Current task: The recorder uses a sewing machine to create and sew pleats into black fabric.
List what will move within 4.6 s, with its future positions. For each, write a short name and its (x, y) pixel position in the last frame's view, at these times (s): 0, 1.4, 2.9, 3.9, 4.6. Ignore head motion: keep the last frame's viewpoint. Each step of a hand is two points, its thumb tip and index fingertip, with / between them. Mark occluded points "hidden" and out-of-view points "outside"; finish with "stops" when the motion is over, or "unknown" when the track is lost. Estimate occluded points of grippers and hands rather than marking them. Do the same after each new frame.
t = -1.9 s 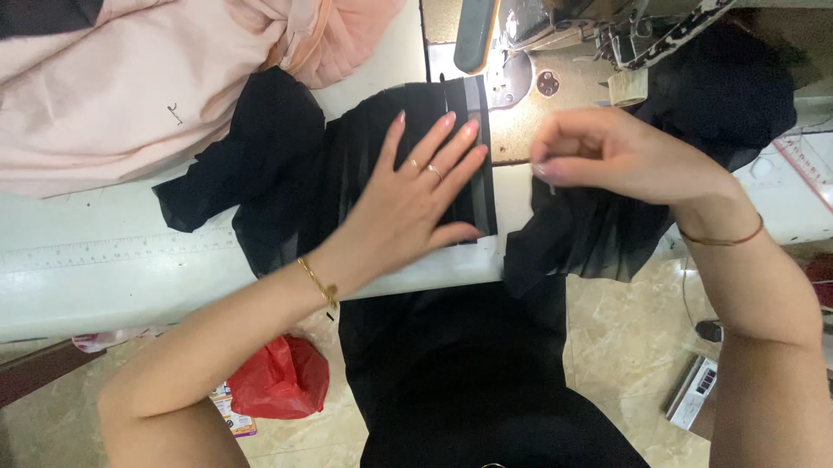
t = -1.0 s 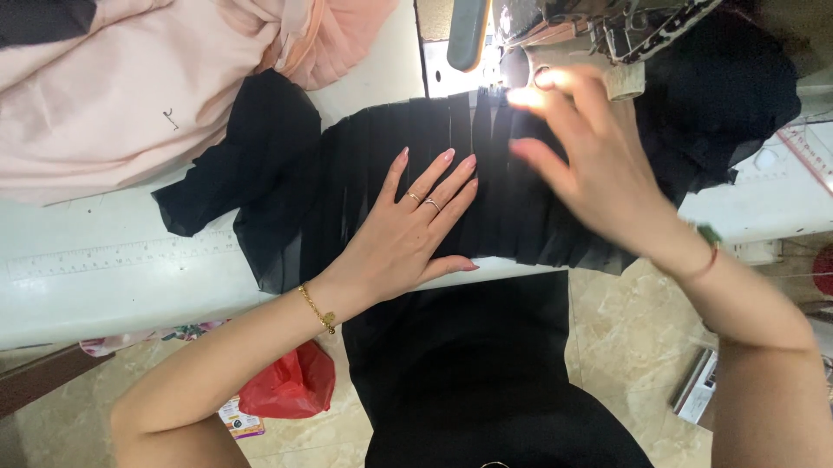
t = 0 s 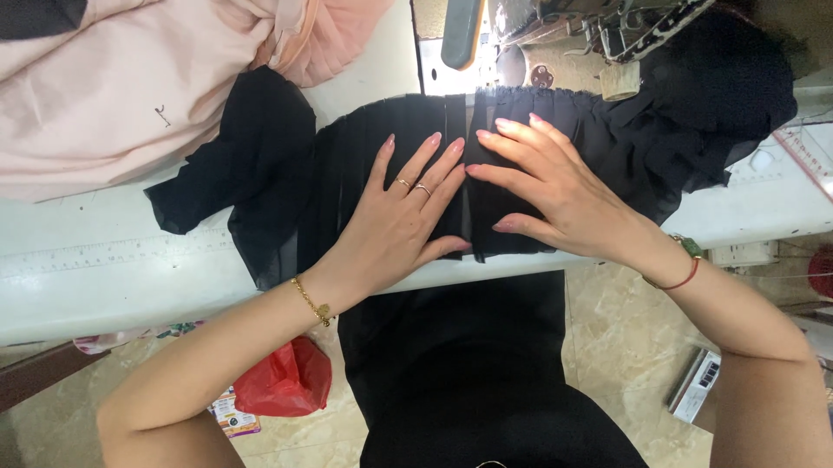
left hand: (467, 247)/(459, 164) (490, 264)/(482, 237) (488, 248)/(487, 252) (435, 253)/(425, 226) (443, 254)/(433, 226)
right hand: (494, 230)/(474, 169) (501, 120)/(508, 109) (461, 100)/(481, 90) (483, 238)/(467, 191) (490, 247)/(471, 201)

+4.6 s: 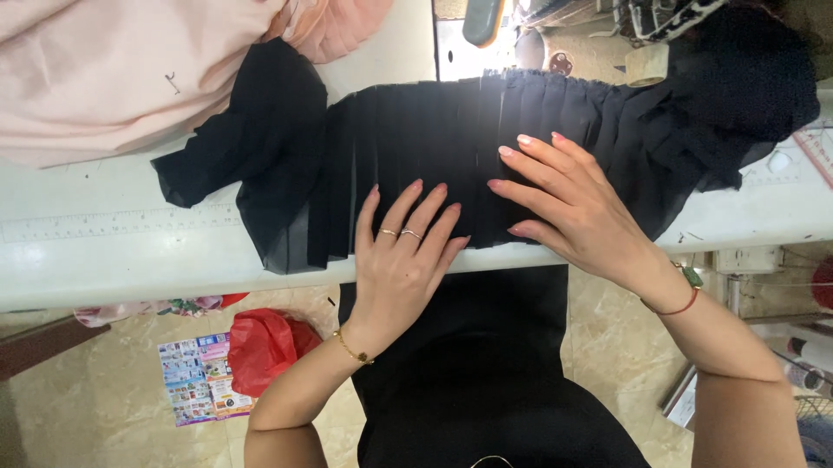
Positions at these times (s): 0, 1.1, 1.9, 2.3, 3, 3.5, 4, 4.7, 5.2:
black pleated chiffon piece with plain edge: (354, 172) (354, 172) (354, 172) (354, 172) (354, 172) (354, 172) (354, 172) (367, 183) (360, 182)
black pleated chiffon piece with gathered edge: (644, 149) (639, 163) (657, 162) (684, 151) stops
small white tailor's chalk: (778, 161) (780, 167) (686, 109) (553, 112) (507, 67) (500, 63) (524, 118) (505, 118) (504, 118)
left hand: (462, 238)/(453, 209) (458, 178)/(478, 111) (458, 179)/(484, 114) (463, 177)/(488, 110) (465, 179)/(488, 105) (466, 181)/(488, 106) (466, 182)/(491, 105) (468, 196)/(489, 118) (464, 198)/(490, 121)
right hand: (510, 233)/(494, 185) (768, 186)/(782, 180) (666, 121)/(681, 112) (553, 117)/(549, 98) (512, 71)/(521, 73) (506, 67)/(510, 69) (523, 120)/(543, 131) (511, 127)/(519, 129) (510, 119)/(519, 128)

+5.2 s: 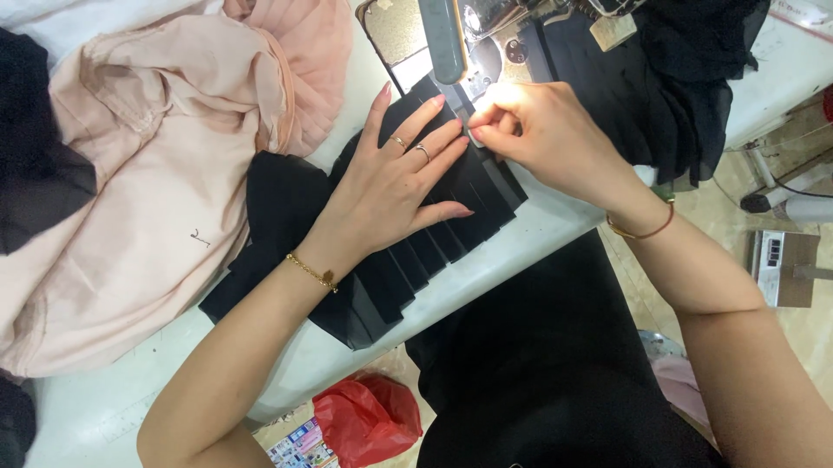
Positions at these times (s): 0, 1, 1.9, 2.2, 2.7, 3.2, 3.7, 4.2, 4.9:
black pleated chiffon piece with plain edge: (374, 260) (367, 257) (365, 262) (352, 243) (352, 243) (352, 243) (352, 243) (377, 260) (377, 241)
small white tailor's chalk: (474, 137) (491, 136) (495, 154) (495, 151) (475, 155) (498, 162) (486, 168) (772, 53) (798, 75)
left hand: (469, 217)/(461, 138) (462, 203)/(446, 127) (457, 215)/(449, 139) (474, 232)/(459, 157) (472, 236)/(461, 160) (480, 251)/(476, 169) (476, 250)/(476, 172) (444, 183)/(454, 140) (504, 209)/(506, 160)
right hand: (478, 129)/(490, 131) (494, 130)/(499, 123) (496, 151)/(514, 139) (494, 143)/(512, 128) (478, 148)/(488, 142) (501, 157)/(516, 138) (488, 167)/(500, 152) (786, 56)/(807, 46) (698, 76)/(716, 64)

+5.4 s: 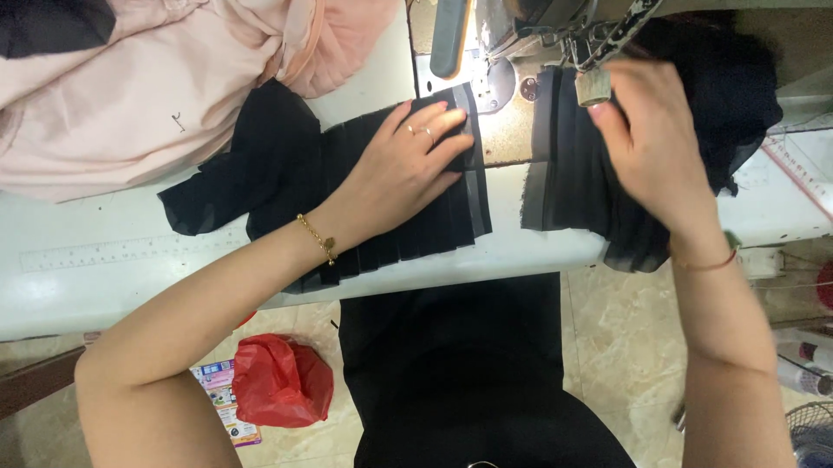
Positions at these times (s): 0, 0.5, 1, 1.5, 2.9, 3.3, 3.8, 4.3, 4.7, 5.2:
black pleated chiffon piece with gathered edge: (631, 153) (630, 160) (619, 172) (611, 168) (620, 152) (600, 170) (613, 178) (134, 169) (221, 161) (245, 150)
left hand: (454, 179)/(467, 140) (469, 190)/(471, 158) (493, 139)/(513, 135) (459, 134)/(467, 106) (426, 125)/(447, 126) (356, 139)/(376, 146) (386, 104)/(424, 95) (289, 8)/outside (398, 134)/(398, 119) (432, 154)/(439, 100)
right hand: (593, 116)/(593, 88) (539, 119)/(554, 109) (523, 141)/(529, 124) (500, 126)/(501, 120) (497, 202)/(496, 153) (617, 191)/(620, 158) (736, 177)/(771, 171) (207, 196)/(217, 143) (369, 183)/(400, 87) (468, 200)/(448, 183)

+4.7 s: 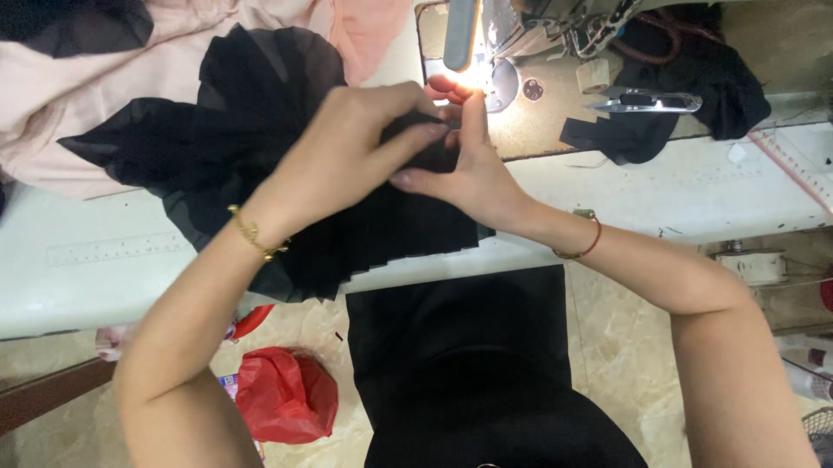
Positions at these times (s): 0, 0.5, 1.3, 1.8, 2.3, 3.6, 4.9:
black pleated chiffon piece with gathered edge: (260, 156) (278, 149) (284, 159) stops
left hand: (434, 128)/(433, 115) (457, 153)/(465, 103) (466, 129)/(466, 76) (472, 153)/(444, 119) (456, 131)/(454, 109) (460, 147)/(450, 133) (448, 140)/(453, 133)
right hand: (398, 179)/(431, 90) (490, 198)/(469, 183) (480, 139)/(486, 130) (482, 137)/(494, 137) (480, 131)/(490, 120) (487, 138)/(504, 129) (489, 130)/(502, 122)

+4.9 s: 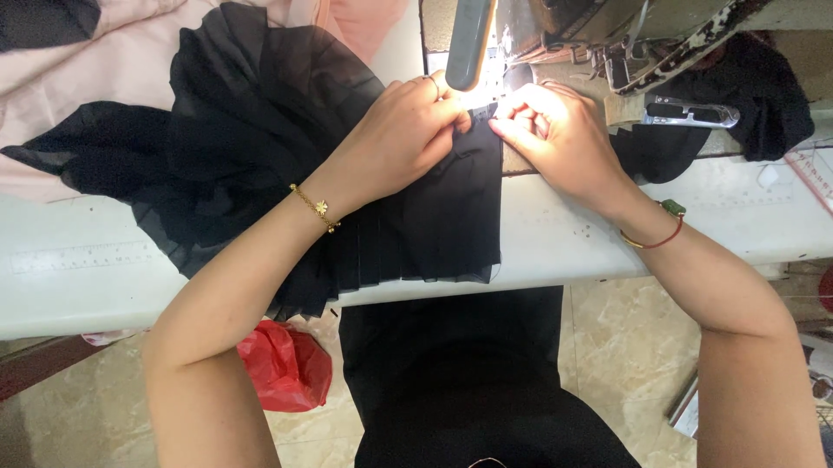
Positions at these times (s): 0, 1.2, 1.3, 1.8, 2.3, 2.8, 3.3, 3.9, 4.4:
left hand: (451, 138)/(456, 130) (459, 118)/(450, 99) (460, 118)/(449, 95) (462, 135)/(480, 107) (448, 162)/(472, 123) (450, 167)/(470, 121) (448, 164)/(474, 129) (450, 166)/(474, 135) (447, 141)/(437, 122)
right hand: (497, 126)/(512, 117) (490, 112)/(502, 108) (489, 110)/(502, 106) (489, 113)/(503, 102) (504, 177)/(494, 136) (511, 174)/(489, 160) (515, 162)/(500, 151) (505, 178)/(496, 162) (504, 207)/(504, 162)

